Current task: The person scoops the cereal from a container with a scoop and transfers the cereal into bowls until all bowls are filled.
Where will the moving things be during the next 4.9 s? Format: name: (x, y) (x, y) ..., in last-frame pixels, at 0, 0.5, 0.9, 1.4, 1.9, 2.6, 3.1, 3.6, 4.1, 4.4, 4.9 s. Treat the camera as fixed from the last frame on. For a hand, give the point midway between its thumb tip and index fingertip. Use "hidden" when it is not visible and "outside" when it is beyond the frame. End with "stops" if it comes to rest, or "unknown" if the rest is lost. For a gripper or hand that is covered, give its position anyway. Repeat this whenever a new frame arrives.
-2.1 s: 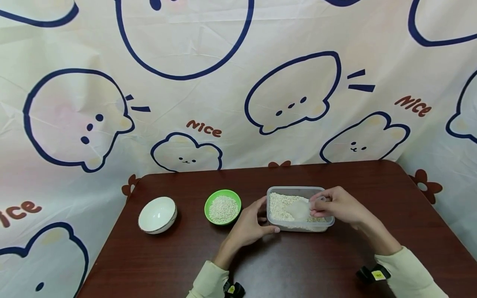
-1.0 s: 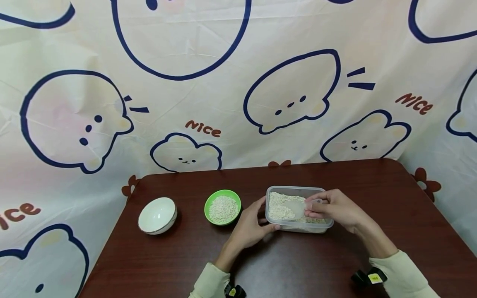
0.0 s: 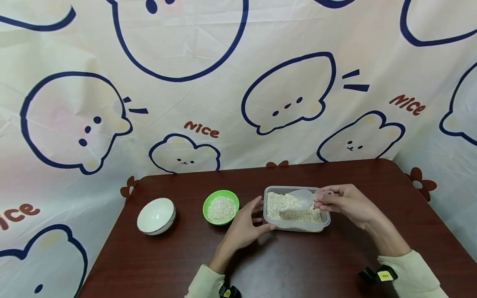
translucent plastic scoop: (301, 201) (302, 199) (300, 198) (284, 192) (257, 189) (225, 191) (194, 196) (177, 198) (168, 201) (166, 203) (162, 208)
left hand: (263, 210) (260, 211) (256, 211) (237, 211) (206, 211) (148, 210) (133, 212) stops
right hand: (312, 196) (313, 194) (311, 193) (294, 188) (267, 185) (234, 187) (203, 192) (184, 194) (173, 197) (170, 198) (164, 200)

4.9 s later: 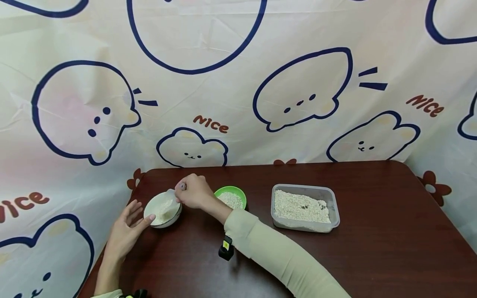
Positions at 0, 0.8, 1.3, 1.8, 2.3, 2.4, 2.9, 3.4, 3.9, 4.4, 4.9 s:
translucent plastic scoop: (169, 203) (172, 199) (178, 194) (207, 183) (271, 177) (280, 178) (308, 185) (323, 194) (331, 196) (327, 201) (318, 204)
left hand: (140, 206) (145, 207) (148, 212) (148, 214) (147, 207) (150, 205) (188, 200) (236, 205) (257, 209) (267, 211) (272, 212)
right hand: (171, 194) (177, 192) (182, 188) (215, 178) (281, 174) (291, 175) (319, 182) (334, 189) (342, 191) (337, 194) (325, 197)

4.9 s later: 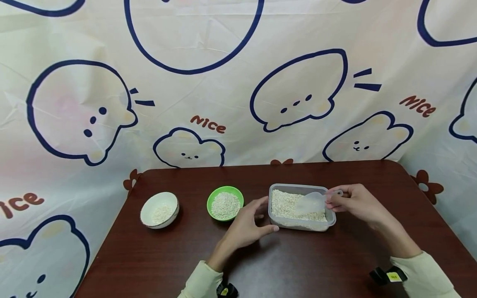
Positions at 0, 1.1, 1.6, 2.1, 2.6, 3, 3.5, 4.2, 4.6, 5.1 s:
translucent plastic scoop: (315, 203) (293, 204) (293, 204) (298, 202) (302, 199) (298, 195) (281, 191) (254, 188) (238, 186) (216, 189)
left hand: (269, 211) (271, 209) (270, 207) (270, 207) (268, 207) (256, 206) (237, 206) (194, 204) (161, 205) (141, 210)
right hand: (321, 196) (296, 200) (297, 200) (307, 199) (313, 196) (309, 192) (292, 187) (264, 185) (246, 183) (224, 185)

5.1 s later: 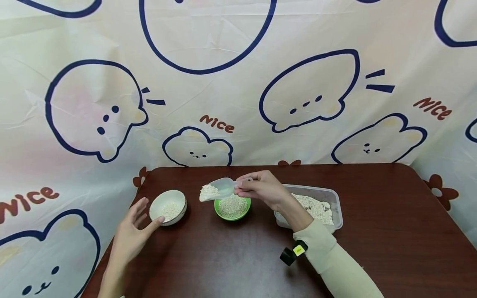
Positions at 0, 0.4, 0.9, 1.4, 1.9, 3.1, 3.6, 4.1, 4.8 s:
translucent plastic scoop: (224, 188) (207, 194) (190, 200) (184, 201) (182, 199) (190, 195) (201, 189) (241, 176) (298, 180)
white ceramic bowl: (168, 208) (168, 208) (168, 208) (168, 208) (170, 208) (185, 207) stops
left hand: (150, 207) (148, 211) (152, 212) (154, 213) (155, 213) (171, 211) (168, 209) (167, 196) (236, 199)
right hand: (232, 184) (216, 190) (198, 195) (191, 196) (186, 193) (192, 189) (205, 184) (246, 172) (308, 178)

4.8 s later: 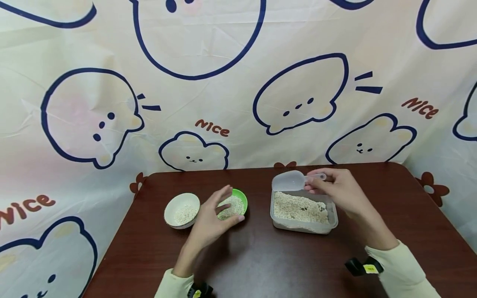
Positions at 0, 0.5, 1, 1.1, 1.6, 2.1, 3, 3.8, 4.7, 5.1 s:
translucent plastic scoop: (293, 180) (319, 191) (325, 199) (325, 201) (320, 207) (312, 210) (294, 208) (296, 205) (304, 198) (301, 196)
left hand: (232, 201) (259, 208) (272, 210) (274, 210) (274, 211) (274, 211) (274, 211) (273, 209) (268, 207) (258, 204)
right hand: (303, 178) (328, 187) (332, 194) (331, 195) (325, 203) (318, 206) (297, 205) (300, 203) (314, 198) (311, 196)

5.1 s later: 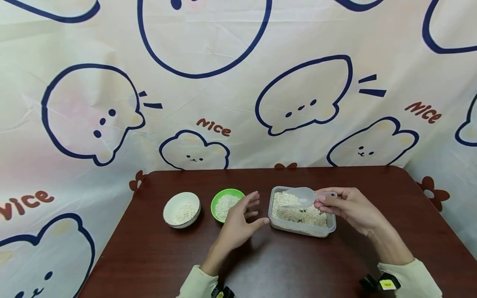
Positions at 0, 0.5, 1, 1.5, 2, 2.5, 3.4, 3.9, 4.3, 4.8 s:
translucent plastic scoop: (302, 198) (284, 192) (258, 189) (231, 188) (212, 191) (197, 196) (189, 196) (204, 189) (226, 185) (259, 184)
left hand: (258, 205) (228, 204) (194, 203) (166, 207) (164, 211) (166, 211) (168, 213) (163, 209) (167, 204) (190, 201)
right hand: (312, 198) (294, 191) (267, 187) (239, 187) (218, 189) (201, 192) (191, 191) (207, 186) (232, 182) (266, 182)

